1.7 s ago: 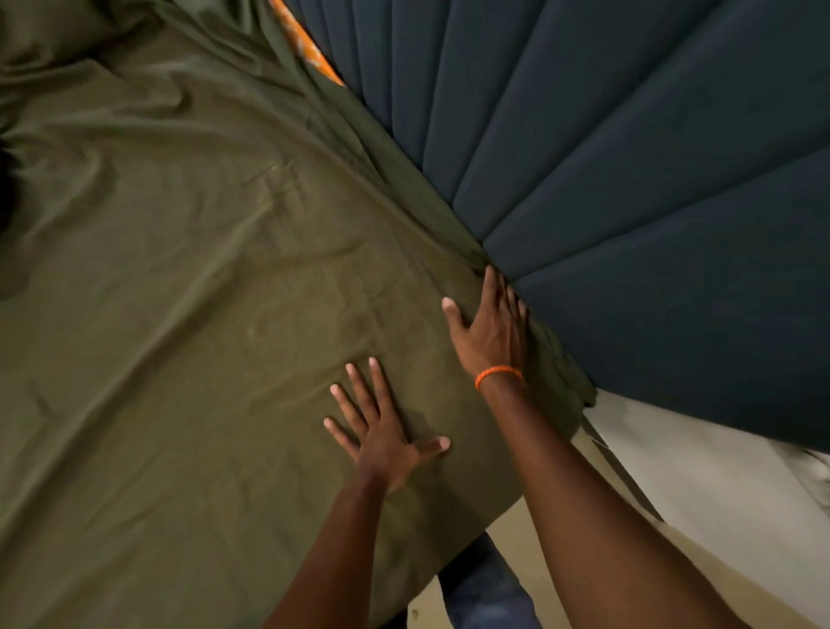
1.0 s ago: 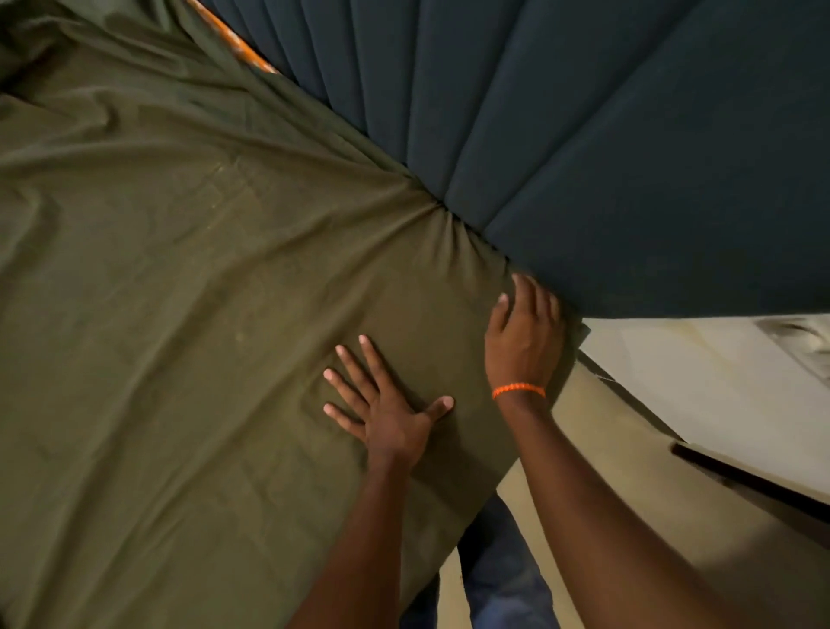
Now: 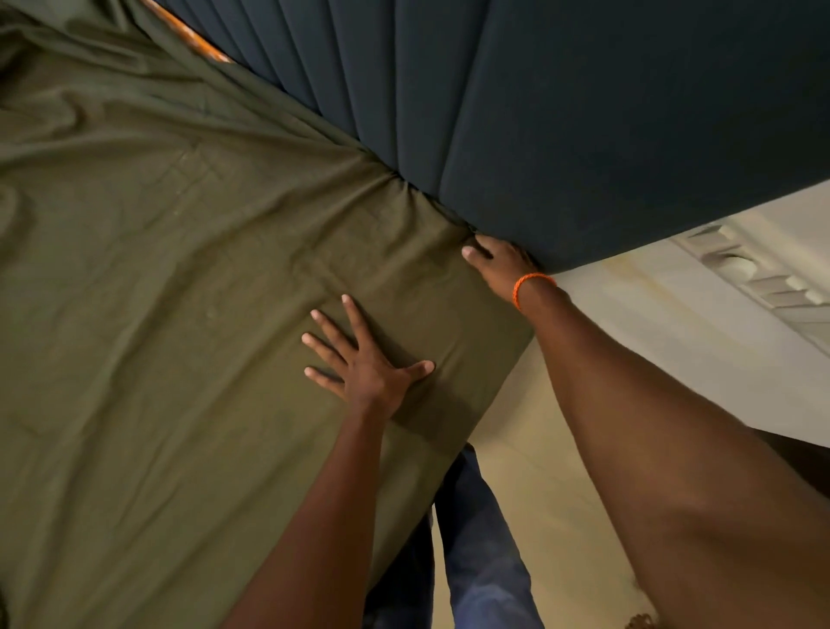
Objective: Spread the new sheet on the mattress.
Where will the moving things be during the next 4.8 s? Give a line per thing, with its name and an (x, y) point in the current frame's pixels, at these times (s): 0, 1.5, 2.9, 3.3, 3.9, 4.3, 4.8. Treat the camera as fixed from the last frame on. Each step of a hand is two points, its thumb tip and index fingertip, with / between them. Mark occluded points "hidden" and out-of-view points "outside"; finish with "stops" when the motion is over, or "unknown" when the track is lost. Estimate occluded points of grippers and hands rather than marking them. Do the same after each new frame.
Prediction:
olive green bed sheet: (201, 285) (69, 229) (62, 242) (86, 250) (70, 233) (86, 236) (99, 242)
left hand: (440, 365)/(344, 298) (322, 243)/(240, 213) (311, 235)/(233, 212) stops
right hand: (463, 247)/(476, 235) (263, 145)/(285, 100) (238, 151)/(225, 116) (225, 92)/(259, 104) (262, 143)/(293, 109) (224, 110)/(283, 117) (310, 161)/(349, 142)

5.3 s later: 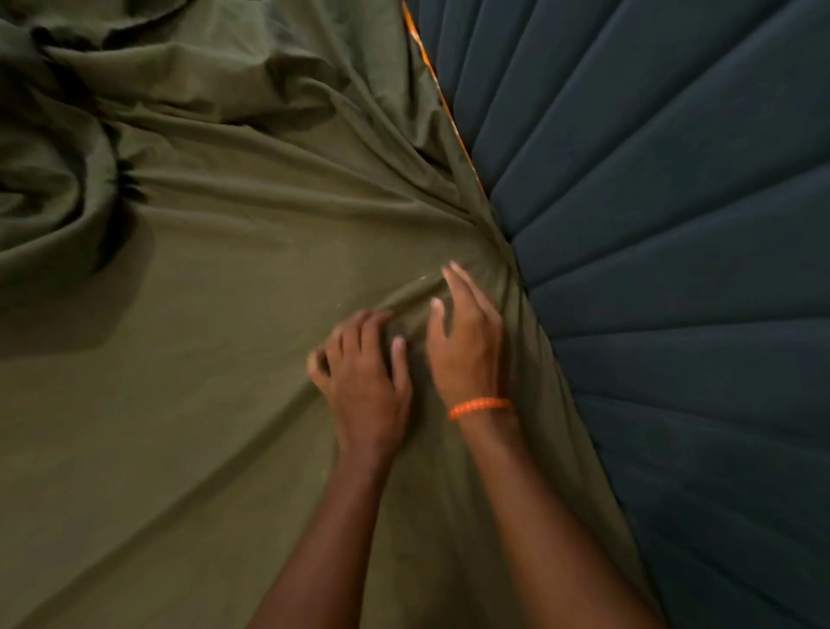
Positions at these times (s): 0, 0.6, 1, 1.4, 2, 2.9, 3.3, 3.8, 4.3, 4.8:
olive green bed sheet: (253, 305) (234, 252) (206, 234) (265, 211) (263, 204) (174, 107) (188, 90) (201, 95) (271, 173) (210, 302)
left hand: (397, 340)/(384, 316) (357, 267)/(328, 221) (253, 174)/(241, 152) (245, 101)/(226, 67) (255, 94)/(226, 52) (258, 101)/(222, 46) (256, 97)/(219, 45) (251, 96)/(215, 44) (251, 74)/(225, 32) (338, 256)/(323, 214)
right hand: (439, 306)/(450, 269) (420, 143)/(461, 165) (347, 132)/(354, 98) (350, 89)/(413, 56) (380, 55)/(415, 74) outside (321, 2)/outside outside (403, 99)/(425, 63) (412, 236)/(419, 198)

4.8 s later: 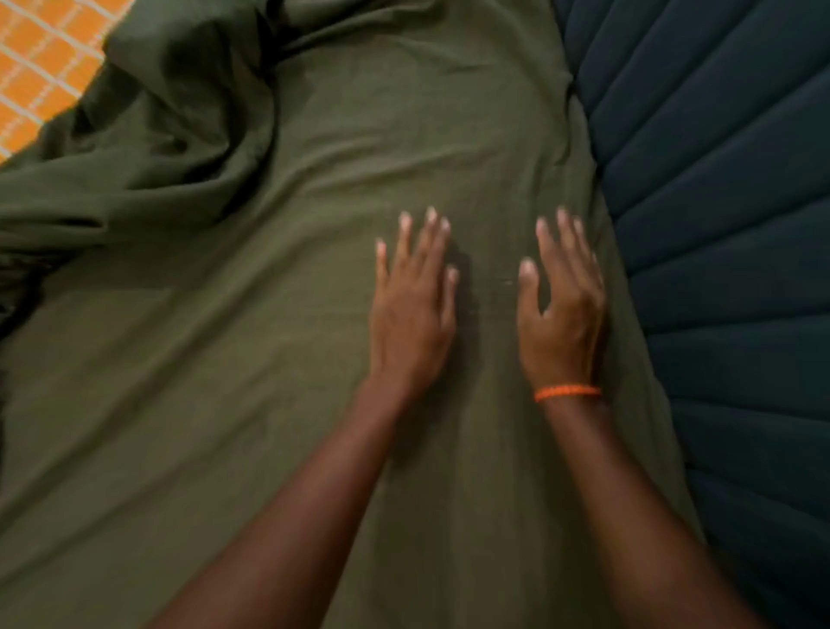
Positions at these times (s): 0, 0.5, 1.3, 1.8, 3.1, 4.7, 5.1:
olive green bed sheet: (311, 298) (295, 403) (327, 485) (240, 560) outside hidden hidden
left hand: (449, 273)/(441, 226) (529, 421)/(512, 359) outside outside outside unknown
right hand: (536, 264)/(553, 224) (589, 315)/(614, 273) (603, 577)/(699, 543) outside/(661, 605) outside unknown

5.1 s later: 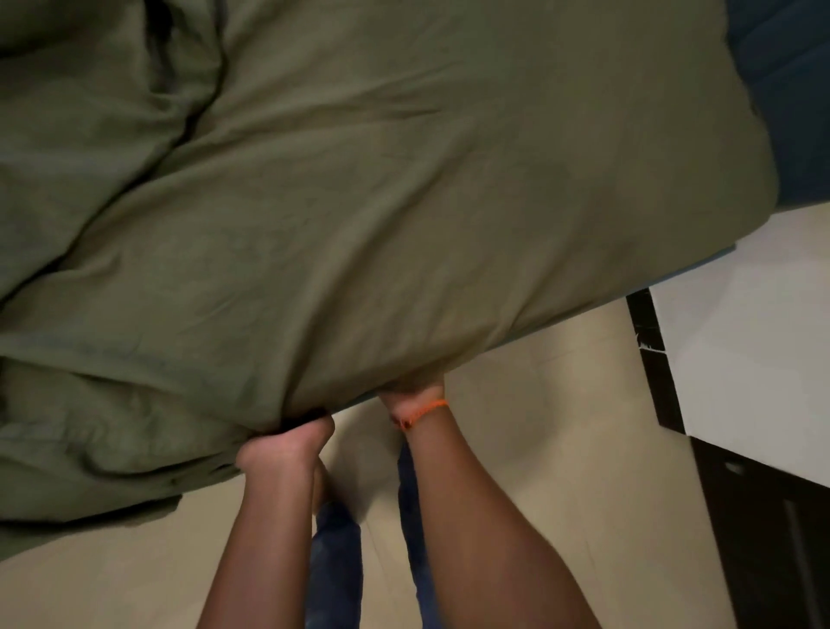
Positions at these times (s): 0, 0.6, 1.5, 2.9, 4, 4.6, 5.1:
olive green bed sheet: hidden (224, 224) outside outside outside outside outside

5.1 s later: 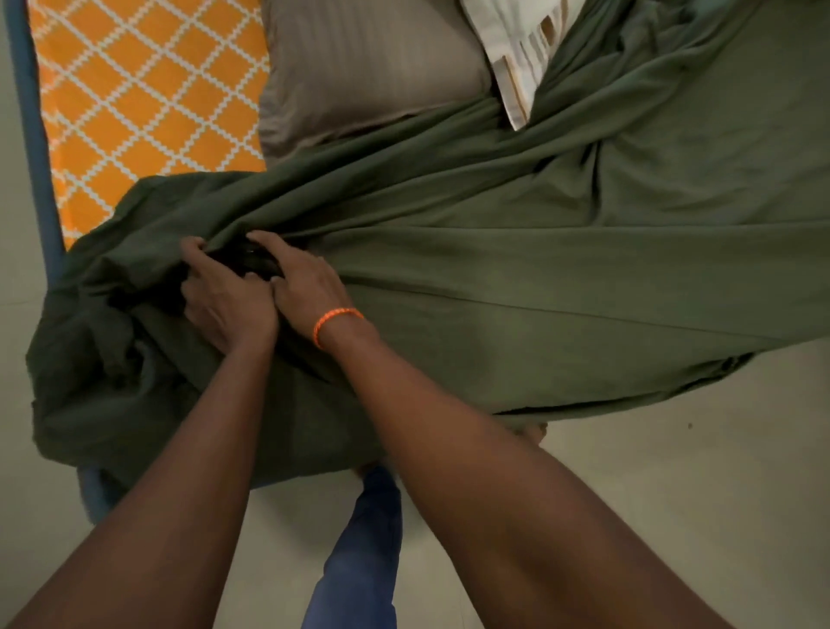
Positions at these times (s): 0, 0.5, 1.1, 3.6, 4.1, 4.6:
olive green bed sheet: (480, 266) (595, 267) (631, 261) (601, 242) (519, 266) (448, 268)
left hand: (247, 275)/(204, 247) (520, 403)/(515, 372) (520, 473)/(512, 460) (530, 411)/(542, 408) (334, 428)/(342, 427) (294, 432)/(312, 408)
right hand: (277, 281)/(261, 237) (570, 374)/(568, 348) (585, 444)/(572, 434) (610, 398)/(615, 386) (459, 424)/(457, 421) (449, 419)/(421, 410)

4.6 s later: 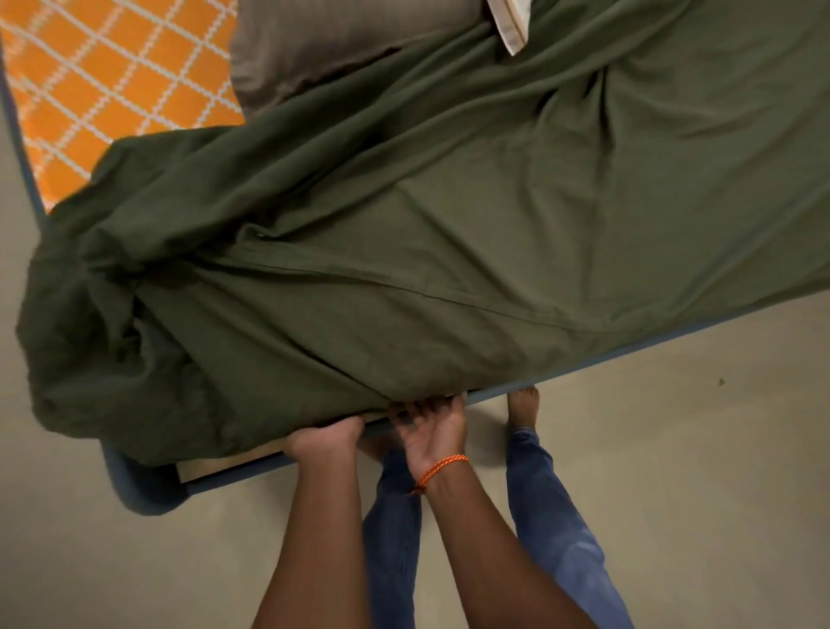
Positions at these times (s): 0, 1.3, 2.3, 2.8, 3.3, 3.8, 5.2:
olive green bed sheet: (441, 227) (410, 253) (221, 266) (267, 272) (290, 275) (333, 253) (273, 242)
left hand: (299, 411)/(316, 385) (151, 513)/(115, 509) outside (21, 403)/(38, 403) (44, 371)/(96, 376) (83, 347)/(139, 365) (125, 391)/(115, 391)
right hand: (456, 384)/(428, 377) (230, 462)/(219, 429) outside (93, 456)/(100, 433) (85, 468)/(112, 463) (90, 461)/(98, 461) (67, 375)/(90, 369)

